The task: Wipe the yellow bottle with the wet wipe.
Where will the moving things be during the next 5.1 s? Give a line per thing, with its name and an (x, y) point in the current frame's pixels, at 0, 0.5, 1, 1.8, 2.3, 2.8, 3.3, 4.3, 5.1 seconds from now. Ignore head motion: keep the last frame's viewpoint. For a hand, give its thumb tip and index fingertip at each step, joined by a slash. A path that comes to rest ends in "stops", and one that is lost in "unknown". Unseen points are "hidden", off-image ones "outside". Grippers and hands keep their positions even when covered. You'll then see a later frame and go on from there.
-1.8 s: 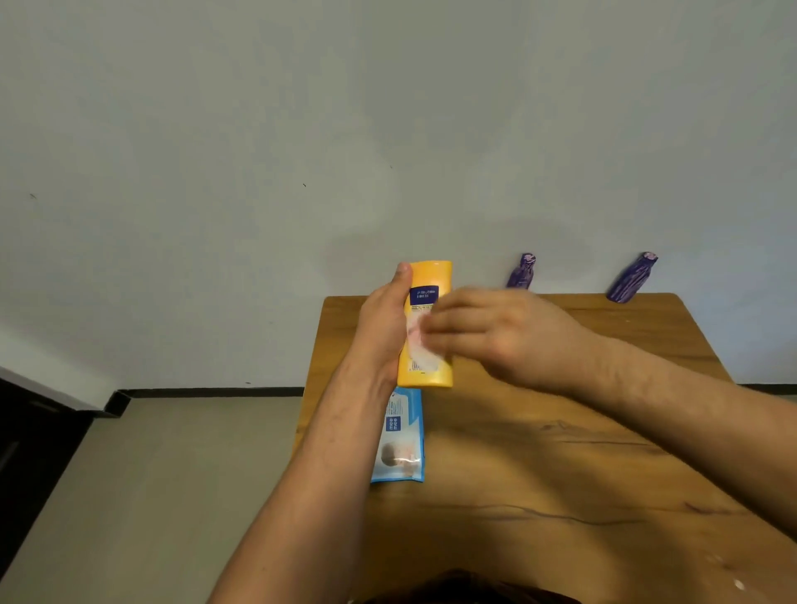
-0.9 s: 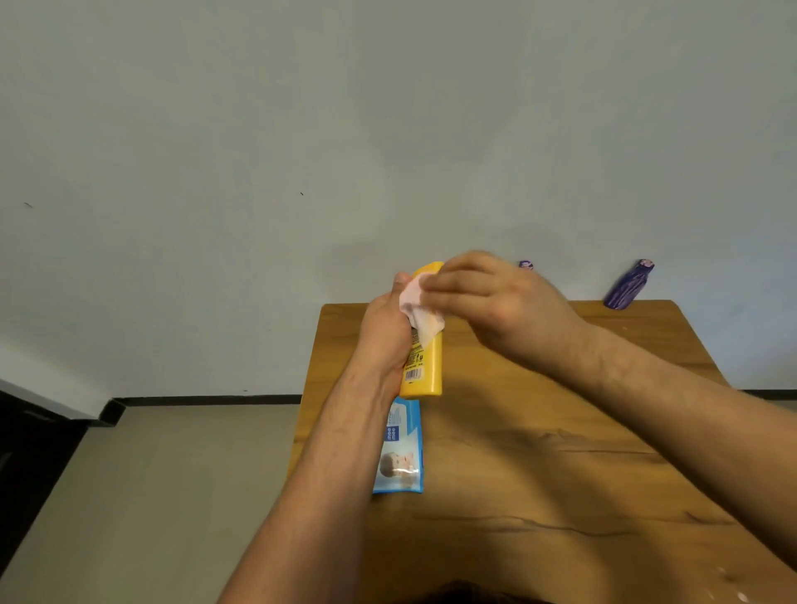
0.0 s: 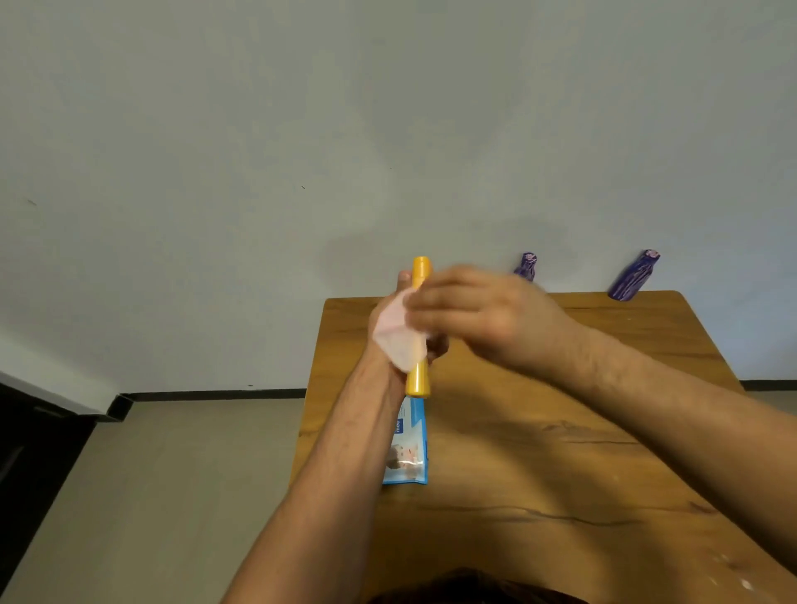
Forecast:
yellow Vaseline lotion bottle: (420, 328) (400, 326) (418, 335) (436, 330) (445, 332) (447, 327) (434, 330) (434, 323) (426, 281)
white wet wipe: (398, 330) (466, 280) (472, 274) (436, 314) (447, 269) (438, 281) (411, 320) (408, 255) (390, 278)
left hand: (415, 279)/(440, 301) (389, 258)/(429, 289) (405, 283)/(448, 303) (420, 284)/(465, 294) (434, 279)/(474, 281) (429, 280)/(472, 287) (417, 288)/(463, 298) (415, 280)/(454, 267) (414, 238)/(448, 255)
right hand: (435, 302)/(414, 301) (460, 272)/(480, 270) (481, 261)/(486, 271) (449, 350)/(425, 342) (462, 288)/(449, 251) (455, 290)/(444, 272) (426, 332)/(415, 324) (432, 264)/(416, 254) (418, 284)/(401, 277)

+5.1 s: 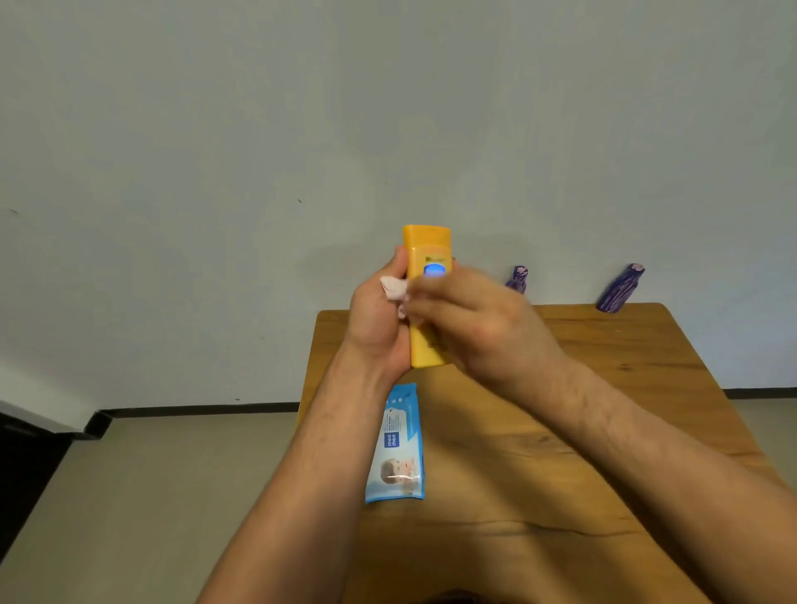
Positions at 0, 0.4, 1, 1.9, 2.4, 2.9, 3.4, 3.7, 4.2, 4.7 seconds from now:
yellow Vaseline lotion bottle: (430, 295) (443, 310) (426, 298) (399, 289) (386, 302) (390, 298) (391, 294) (398, 298) (413, 321) (412, 315)
white wet wipe: (396, 293) (417, 293) (419, 350) (415, 328) (430, 307) (431, 309) (396, 336) (490, 302) (417, 331) (402, 302)
left hand: (417, 253)/(451, 270) (426, 273)/(463, 284) (398, 258)/(453, 278) (366, 261)/(425, 269) (374, 291)/(395, 282) (380, 295)/(400, 283) (374, 288)/(394, 281) (366, 272)/(406, 266) (406, 270)/(425, 299) (412, 281)/(429, 308)
right hand: (424, 299)/(406, 292) (445, 284)/(423, 289) (452, 347)/(428, 356) (441, 329)/(422, 330) (460, 327)/(437, 312) (443, 331)/(422, 317) (434, 336)/(410, 323) (505, 271)/(507, 264) (433, 322)/(411, 313) (435, 298)/(407, 288)

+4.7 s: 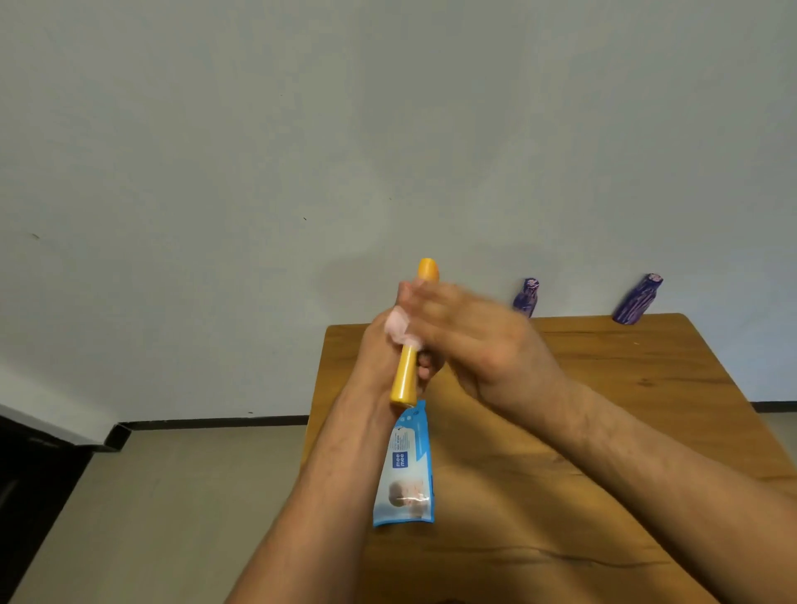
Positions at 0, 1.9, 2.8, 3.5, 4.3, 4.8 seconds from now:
yellow Vaseline lotion bottle: (413, 336) (428, 338) (446, 348) (432, 355) (423, 325) (431, 325)
white wet wipe: (400, 326) (440, 256) (429, 288) (406, 289) (456, 273) (419, 316)
left hand: (413, 301)/(430, 329) (416, 286)/(458, 305) (414, 289)/(460, 299) (426, 309)/(460, 305) (442, 324)/(441, 313) (440, 321)/(442, 305)
right hand: (433, 323)/(405, 311) (461, 275)/(446, 264) (452, 309)/(440, 298) (428, 329)/(407, 307) (494, 284)/(466, 266) (451, 332)/(425, 327)

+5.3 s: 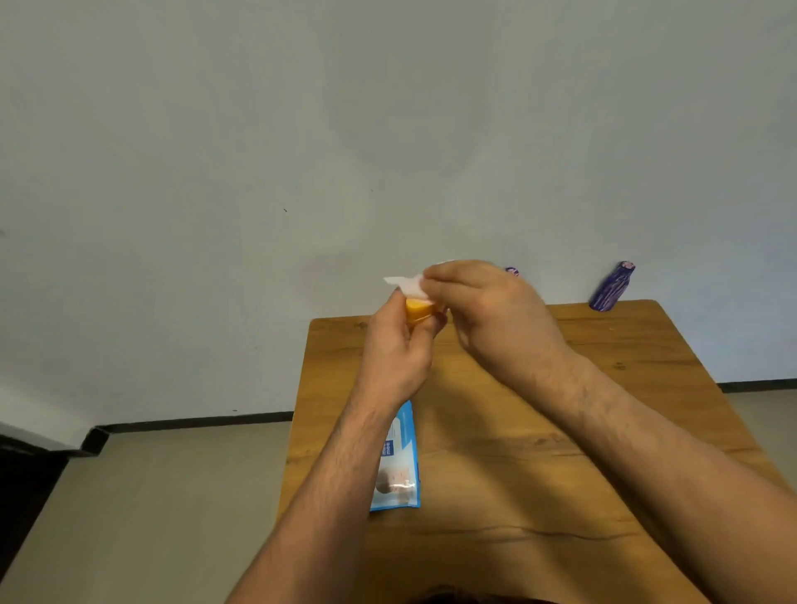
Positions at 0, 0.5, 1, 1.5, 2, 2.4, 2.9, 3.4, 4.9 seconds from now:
yellow Vaseline lotion bottle: (421, 310) (420, 309) (411, 308) (418, 300) (420, 308) (414, 344) (418, 345) (426, 355) (434, 356)
white wet wipe: (410, 285) (420, 280) (425, 264) (414, 272) (421, 271) (407, 273) (403, 323) (420, 265) (418, 292)
left hand: (434, 317)/(443, 299) (439, 312)/(445, 298) (429, 312)/(438, 308) (435, 304)/(442, 293) (434, 312)/(442, 286) (377, 275)/(433, 279) (392, 287)/(438, 286) (407, 289)/(450, 289) (406, 289)/(455, 294)
right hand: (452, 302)/(426, 284) (455, 298)/(428, 277) (437, 308)/(414, 289) (447, 289)/(424, 277) (449, 294)/(419, 285) (413, 312)/(398, 289) (427, 351)/(397, 349) (435, 301)/(407, 297) (432, 349)/(397, 331)

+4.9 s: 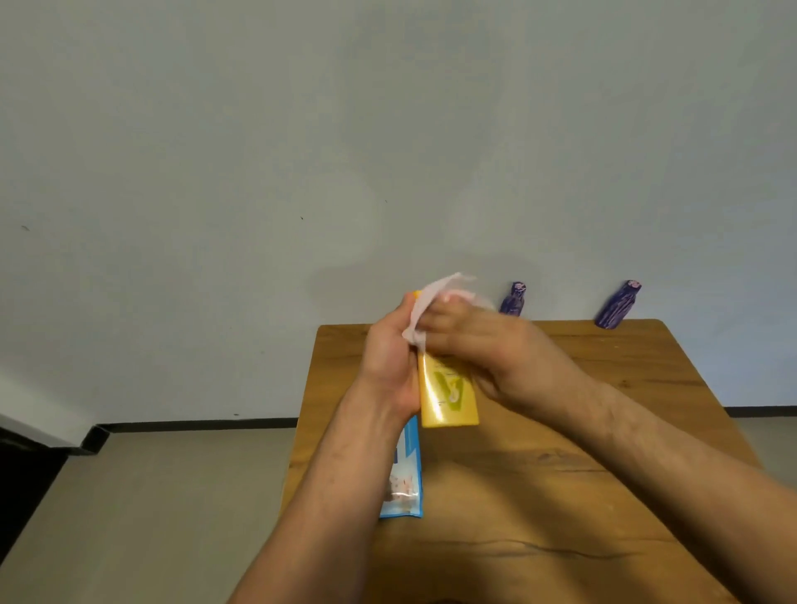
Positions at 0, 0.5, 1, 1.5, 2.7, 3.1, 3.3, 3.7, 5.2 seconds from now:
yellow Vaseline lotion bottle: (446, 362) (417, 336) (431, 345) (450, 343) (393, 323) (366, 310) (387, 320) (362, 309) (409, 339)
white wet wipe: (433, 299) (420, 373) (423, 335) (450, 249) (415, 301) (399, 307) (419, 295) (396, 308) (415, 314)
left hand: (420, 297)/(468, 303) (406, 305)/(429, 296) (422, 311)/(447, 317) (440, 306)/(472, 307) (392, 320)/(404, 304) (374, 326)/(392, 318) (378, 321)/(396, 306) (366, 323)/(389, 317) (401, 300)/(417, 296)
right hand: (446, 354)/(412, 336) (434, 420)/(414, 421) (452, 354)/(423, 357) (465, 291)/(438, 272) (436, 330)/(425, 322) (400, 347)/(387, 343) (435, 323)/(423, 313) (402, 343)/(387, 338) (426, 323)/(407, 320)

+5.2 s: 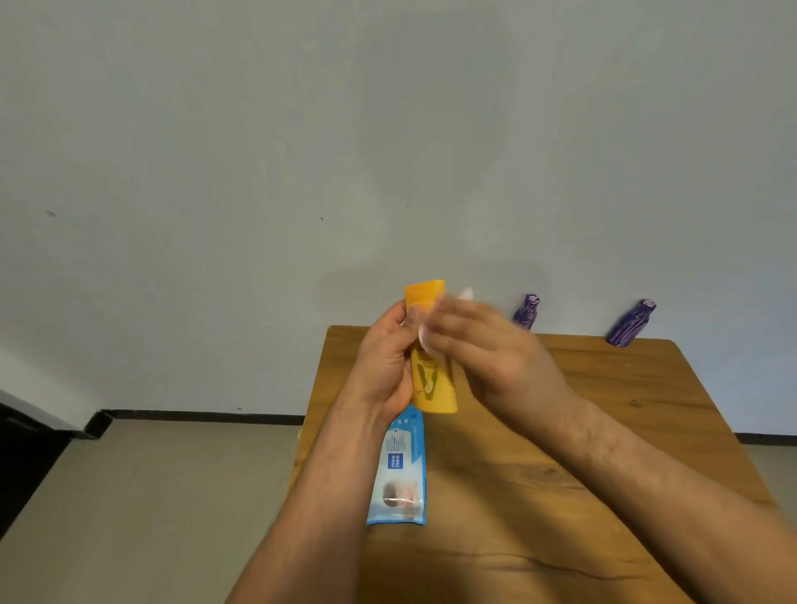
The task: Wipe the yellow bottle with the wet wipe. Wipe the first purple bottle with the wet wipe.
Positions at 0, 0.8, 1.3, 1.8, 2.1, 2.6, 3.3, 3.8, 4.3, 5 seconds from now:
yellow Vaseline lotion bottle: (430, 347) (445, 347) (439, 344) (402, 309) (394, 306) stops
white wet wipe: (438, 323) (455, 286) (431, 306) (462, 302) (447, 315) (435, 332) (474, 320) (555, 347) (601, 339) (651, 310)
purple Nivea lotion bottle: (526, 313) (526, 313) (526, 313) (526, 313) (526, 313) (526, 313) (526, 313) (526, 313) (536, 319) (539, 346)
left hand: (423, 308)/(439, 305) (442, 320)/(449, 300) (437, 328)/(438, 300) (399, 304)/(395, 286) (388, 307)/(386, 297) (390, 314)/(383, 305) (394, 315)/(379, 303) (521, 308)/(525, 296) (541, 311)/(541, 312) (545, 288)/(543, 294)
right hand: (450, 333)/(430, 329) (468, 292)/(457, 282) (441, 316)/(433, 307) (472, 307)/(460, 293) (457, 317)/(448, 305) (443, 335)/(437, 322) (484, 320)/(484, 312) (565, 346)/(567, 343) (622, 342)/(616, 341) (667, 312)/(662, 320)

